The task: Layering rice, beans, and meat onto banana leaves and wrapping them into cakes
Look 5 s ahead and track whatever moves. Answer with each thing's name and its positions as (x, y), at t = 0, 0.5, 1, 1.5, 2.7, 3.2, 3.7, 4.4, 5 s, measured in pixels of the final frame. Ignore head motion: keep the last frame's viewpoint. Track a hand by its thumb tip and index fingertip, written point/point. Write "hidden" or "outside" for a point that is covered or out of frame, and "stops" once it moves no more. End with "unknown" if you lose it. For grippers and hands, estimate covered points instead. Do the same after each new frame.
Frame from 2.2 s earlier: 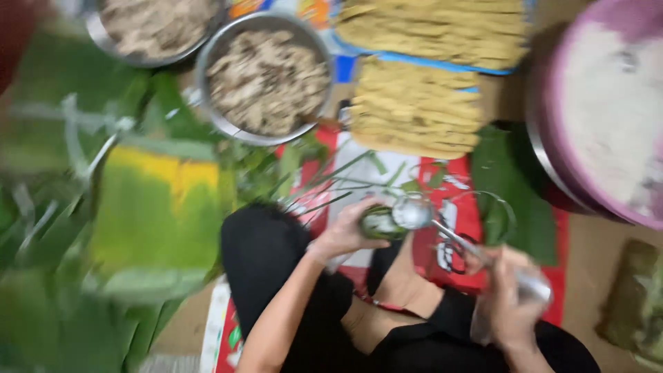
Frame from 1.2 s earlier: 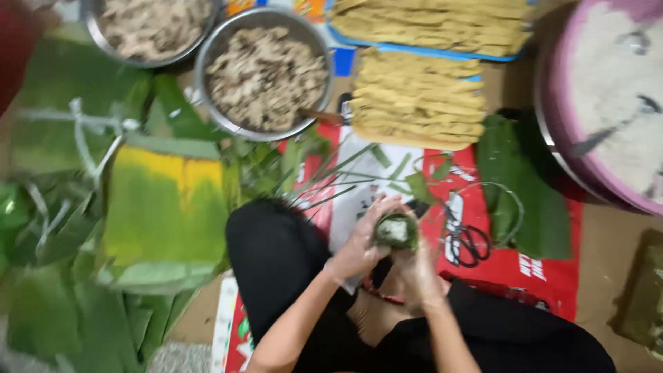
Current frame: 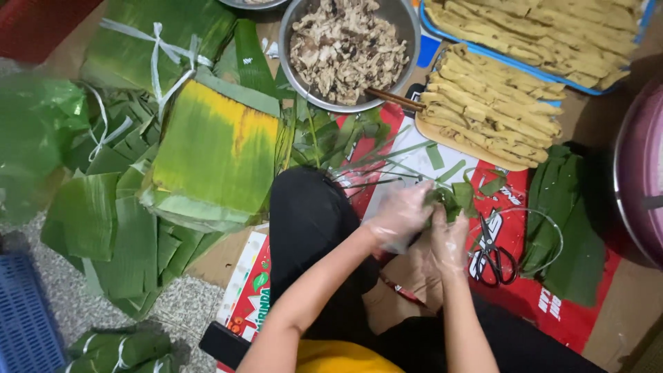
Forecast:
banana leaf wrapped rice cake: (448, 201) (441, 204) (432, 201) (426, 205) (419, 217) (424, 214) (428, 224) (421, 227) (429, 236)
banana leaf strip: hidden hidden hidden hidden hidden (573, 247) (477, 250) (434, 228) (422, 217)
left hand: (434, 212)/(432, 185) (422, 205)/(415, 181) (420, 204)/(426, 174) (422, 204)/(430, 186) (426, 215)/(420, 210) (426, 218)/(428, 200) (429, 229)/(427, 209) (423, 228)/(423, 218) (430, 226)/(427, 220)
right hand: (438, 207)/(439, 198) (435, 203)/(435, 202) (435, 220)/(431, 203) (431, 215)/(442, 200) (426, 235)/(438, 221) (564, 258)/(582, 265) (523, 277)/(522, 264) (422, 235)/(435, 226) (410, 264)/(413, 263)

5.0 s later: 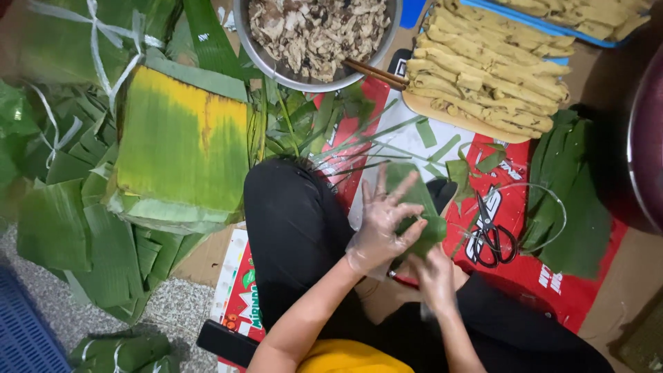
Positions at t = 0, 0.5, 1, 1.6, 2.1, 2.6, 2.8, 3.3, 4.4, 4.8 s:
banana leaf wrapped rice cake: (425, 228) (411, 215) (411, 210) (424, 209) (415, 211) (424, 220) (425, 223) (419, 219) (414, 215) (422, 214)
banana leaf strip: hidden hidden (566, 205) (478, 197) (404, 207) (417, 220) (419, 218) (402, 223) (417, 214) (426, 214)
left hand: (425, 222)/(422, 216) (426, 235)/(420, 197) (422, 223)/(415, 194) (420, 224)/(421, 188) (419, 214)/(418, 186) (424, 195)/(420, 188) (423, 204)/(419, 193) (411, 216)/(411, 194) (390, 226)/(401, 206) (400, 221)/(405, 213)
right hand: (406, 254)/(409, 253) (406, 235)/(410, 227) (548, 213)/(570, 232) (508, 219)/(508, 187) (444, 214)/(447, 194) (442, 220)/(440, 209) (418, 218)/(439, 210) (397, 218)/(434, 209) (378, 214)/(399, 209) (392, 213)/(411, 205)

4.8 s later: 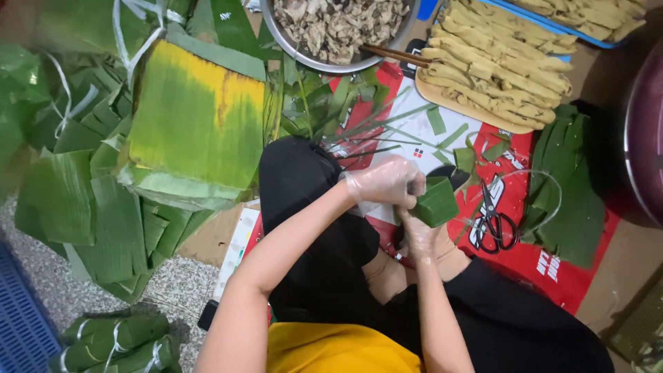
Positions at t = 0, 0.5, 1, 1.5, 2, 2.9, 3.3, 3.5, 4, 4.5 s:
banana leaf wrapped rice cake: (431, 202) (427, 203) (443, 203) (438, 198) (391, 214) (398, 210) (412, 223) (399, 241) (416, 171) (402, 175)
banana leaf strip: (435, 202) (434, 204) (447, 203) (444, 198) (398, 216) (402, 209) (445, 224) hidden hidden hidden
white tying string: (555, 183) (555, 183) (555, 183) (555, 183) (571, 189) (441, 237) (441, 276) (458, 331) (432, 181) (423, 179)
left hand: (410, 207)/(416, 200) (353, 131)/(352, 132) (439, 233)/(459, 182) (444, 223)/(448, 179) (390, 246)/(397, 199) (395, 237)/(394, 190) (428, 238)/(433, 203) (459, 266)/(468, 251) (427, 182)/(425, 161) (409, 175)/(405, 161)
right hand: (400, 202)/(418, 195) (391, 195)/(425, 186) (412, 212)/(434, 196) (404, 225)/(418, 204) (579, 211)/(573, 216) (480, 276)/(479, 269) outside/(465, 339) (457, 298)/(482, 238) (432, 207)/(428, 209) (431, 190)/(422, 203)

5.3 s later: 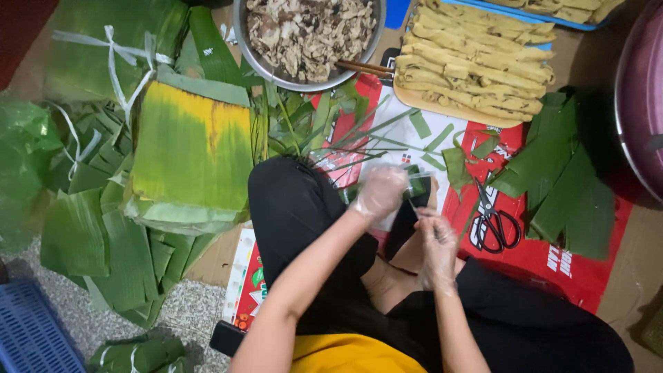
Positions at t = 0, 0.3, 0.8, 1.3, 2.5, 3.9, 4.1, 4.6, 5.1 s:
banana leaf wrapped rice cake: (388, 189) (388, 189) (388, 189) (388, 189) (388, 189) (388, 189) (399, 195) (433, 217) (448, 245)
white tying string: (411, 202) (415, 196) (420, 178) (415, 184) (427, 200) (414, 192) (418, 191) (446, 186) (465, 192)
left hand: (399, 187)/(401, 177) (412, 177)/(405, 177) (417, 194)/(415, 189) (413, 191)/(405, 192) (419, 203)/(413, 202) (416, 203)/(419, 206) (402, 217)/(394, 193) (430, 241)/(429, 215) (454, 299)/(453, 230)
right hand: (423, 216)/(416, 226) (422, 208)/(417, 218) (426, 177)/(421, 171) (415, 203)/(413, 206) (425, 210)/(423, 214) (418, 193)/(418, 190) (425, 192)/(428, 185) (464, 244)/(463, 235) (450, 243)/(451, 233)

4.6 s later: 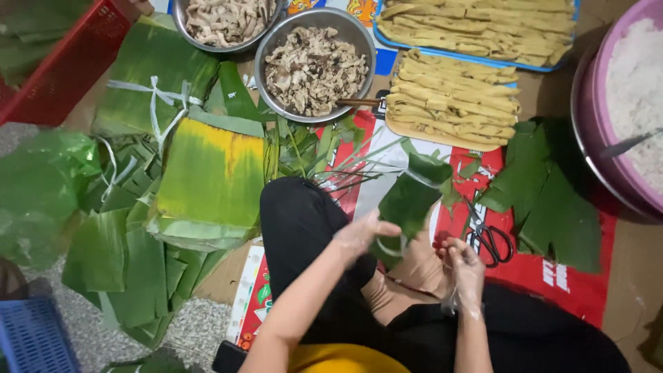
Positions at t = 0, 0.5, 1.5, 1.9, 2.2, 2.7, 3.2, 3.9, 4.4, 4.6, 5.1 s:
banana leaf wrapped rice cake: (410, 207) (414, 217) (413, 248) (402, 244) (405, 239) (403, 221) (389, 223) (388, 221) (399, 228) (392, 236) (361, 252)
white tying string: (420, 178) (424, 169) (412, 211) (406, 208) (418, 212) (405, 191) (397, 190) (405, 192) (413, 203) (406, 203) (383, 206)
left hand: (408, 227)/(410, 209) (420, 264)/(422, 210) (412, 264)/(418, 252) (404, 272)/(402, 243) (403, 283)/(397, 230) (393, 256)/(401, 235) (379, 261)/(386, 237) (384, 267)/(390, 229) (383, 273)/(394, 239) (375, 274)/(388, 256) (332, 279)/(370, 266)
right hand: (450, 248)/(449, 239) (439, 248)/(439, 239) (434, 217)/(437, 214) (442, 238)/(447, 238) (422, 237)/(425, 245) (375, 283)/(358, 267) (396, 244)/(397, 224) (415, 254)/(411, 245) (406, 250)/(408, 236) (404, 255)/(407, 246) (618, 351)/(638, 363)

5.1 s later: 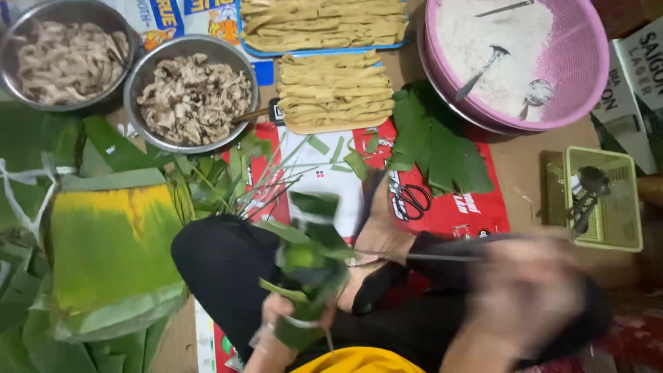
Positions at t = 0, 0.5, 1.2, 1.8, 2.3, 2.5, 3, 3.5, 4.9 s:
banana leaf wrapped rice cake: (309, 269) (250, 268) (298, 189) (304, 192) (304, 188) (310, 191) (310, 191) (302, 193) (290, 210)
white tying string: (311, 218) (239, 222) (304, 158) (308, 164) (308, 158) (315, 159) (311, 159) (309, 165) (281, 175)
left hand: (290, 310)/(322, 279) (249, 299)/(263, 259) (300, 229)/(289, 185) (305, 228)/(297, 189) (306, 227)/(299, 190) (314, 225)/(304, 191) (311, 225)/(305, 190) (300, 226)/(303, 189) (273, 199)/(295, 203)
right hand: (524, 261)/(539, 264) (487, 195)/(498, 193) (307, 220)/(307, 213) (309, 210)/(311, 202) (316, 209)/(305, 206) (329, 189)/(326, 190) (328, 190)/(328, 187) unknown

